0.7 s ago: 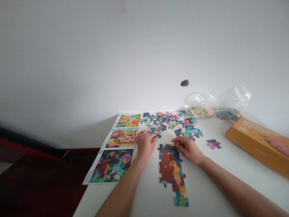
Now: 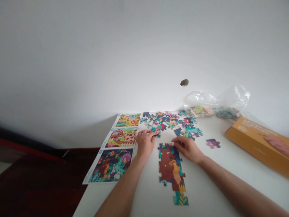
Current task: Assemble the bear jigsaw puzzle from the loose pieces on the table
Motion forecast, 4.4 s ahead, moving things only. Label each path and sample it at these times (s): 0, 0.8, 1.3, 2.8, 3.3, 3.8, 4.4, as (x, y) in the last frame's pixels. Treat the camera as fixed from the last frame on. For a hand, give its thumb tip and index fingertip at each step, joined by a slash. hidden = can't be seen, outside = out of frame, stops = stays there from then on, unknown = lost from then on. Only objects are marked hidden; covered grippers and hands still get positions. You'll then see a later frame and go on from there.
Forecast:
navy puzzle piece with orange motif: hidden (159, 113) (177, 130) (171, 141) stops
left hand: (153, 137)/(157, 133) (155, 137)/(159, 135) (163, 141)/(167, 139) (167, 151)/(170, 140) (167, 151)/(170, 143) (168, 151)/(170, 144) (168, 151)/(171, 146)
right hand: (176, 143)/(172, 143) (157, 117)/(163, 114) (183, 128)/(178, 129) (175, 136)/(171, 134) (173, 138)/(171, 134) (172, 139)/(171, 134) (176, 139)/(173, 140)

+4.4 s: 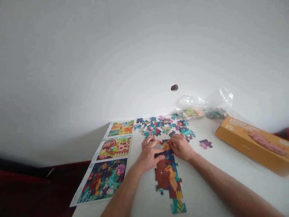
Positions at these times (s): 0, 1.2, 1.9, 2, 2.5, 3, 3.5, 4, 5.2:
left hand: (163, 157)/(166, 152) (164, 156)/(168, 154) (163, 156)/(167, 153) (163, 157)/(167, 153) (163, 157)/(167, 154) (162, 157)/(167, 155) (161, 156)/(166, 154) (161, 154)/(164, 153) (159, 151)/(164, 153)
right hand: (171, 143)/(168, 145) (175, 144)/(171, 145) (174, 146)/(170, 145) (173, 146)/(170, 146) (170, 151)/(169, 151) (170, 148)/(171, 150) (172, 148)/(173, 151) stops

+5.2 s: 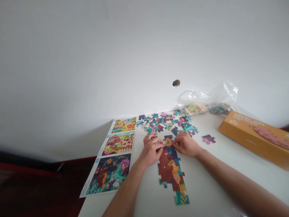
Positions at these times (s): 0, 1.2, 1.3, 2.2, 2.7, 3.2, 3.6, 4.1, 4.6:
teal and pink puzzle piece: hidden (151, 132) (151, 132) (153, 134) (152, 135) (152, 133) (152, 132) (163, 139) (164, 139)
left hand: (162, 147)/(166, 148) (152, 140)/(154, 133) (152, 139)/(154, 134) (152, 137)/(153, 131) (152, 138)/(153, 131) (151, 135)/(151, 133) (146, 134)/(149, 137) (158, 139)/(161, 138) (158, 140)/(160, 138)
right hand: (175, 144)/(176, 147) (172, 139)/(173, 142) (172, 139)/(173, 142) (173, 138)/(174, 141) (174, 138)/(174, 141) (173, 138)/(174, 141) (171, 140)/(171, 142) (170, 140)/(168, 137) (171, 140)/(168, 132)

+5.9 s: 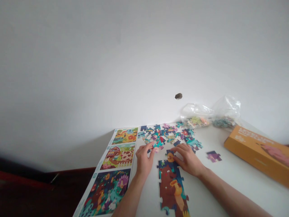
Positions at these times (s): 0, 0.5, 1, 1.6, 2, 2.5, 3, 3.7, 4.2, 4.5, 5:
left hand: (155, 148)/(154, 143) (157, 153)/(159, 153) (163, 160)/(165, 154) (170, 175)/(172, 161) (170, 175)/(173, 162) (170, 175)/(172, 161) (170, 176)/(172, 161) (171, 177)/(174, 162) (164, 162)/(167, 154) (166, 165)/(168, 160) (167, 168)/(168, 162)
right hand: (174, 155)/(171, 151) (174, 159)/(172, 155) (176, 155)/(174, 153) (188, 143)/(189, 136) (186, 145)/(189, 137) (186, 144)/(187, 139) (183, 148)/(182, 143) (188, 146)/(183, 143) (178, 159)/(174, 155) (178, 160)/(175, 158) (177, 161)/(176, 160)

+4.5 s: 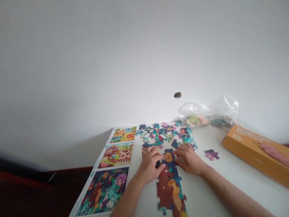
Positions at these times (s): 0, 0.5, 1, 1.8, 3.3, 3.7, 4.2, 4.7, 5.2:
teal and pink puzzle piece: (158, 145) (158, 145) (158, 145) (158, 145) (158, 145) (158, 145) (159, 142) (162, 143) (170, 144)
left hand: (164, 165)/(166, 159) (166, 167)/(166, 162) (167, 167)/(167, 162) (167, 167)/(168, 162) (181, 204)/(180, 174) (151, 151)/(153, 144) (158, 147)/(160, 144) (163, 145)/(160, 138) (167, 148)/(164, 138)
right hand: (176, 159)/(173, 157) (175, 160)/(174, 159) (174, 158)/(173, 158) (173, 158)/(173, 159) (187, 161)/(184, 159) (186, 158)/(183, 157) (180, 145)/(179, 142) (176, 146)/(177, 140) (176, 145)/(174, 141)

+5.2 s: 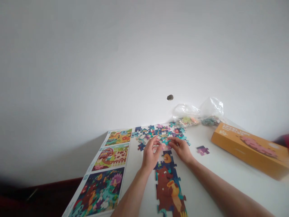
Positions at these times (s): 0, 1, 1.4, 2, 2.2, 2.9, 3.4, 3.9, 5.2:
teal and pink puzzle piece: (165, 143) (164, 149) (168, 144) (174, 138) (169, 139) (161, 143) (159, 142) (164, 145) hidden
left hand: (162, 146)/(159, 138) (161, 145)/(161, 143) (153, 142)/(154, 141) (162, 153)/(164, 148) (164, 154)/(166, 142) (156, 144)/(158, 142) (155, 143)/(156, 143) (158, 148)/(163, 141) (151, 146)/(153, 142)
right hand: (170, 143)/(168, 140) (168, 148)/(170, 152) (171, 144)/(171, 145) (177, 138)/(176, 137) (173, 142)/(172, 140) (169, 155)/(163, 142) (168, 153)/(166, 140) (170, 148)/(167, 145) (178, 145)/(178, 137)

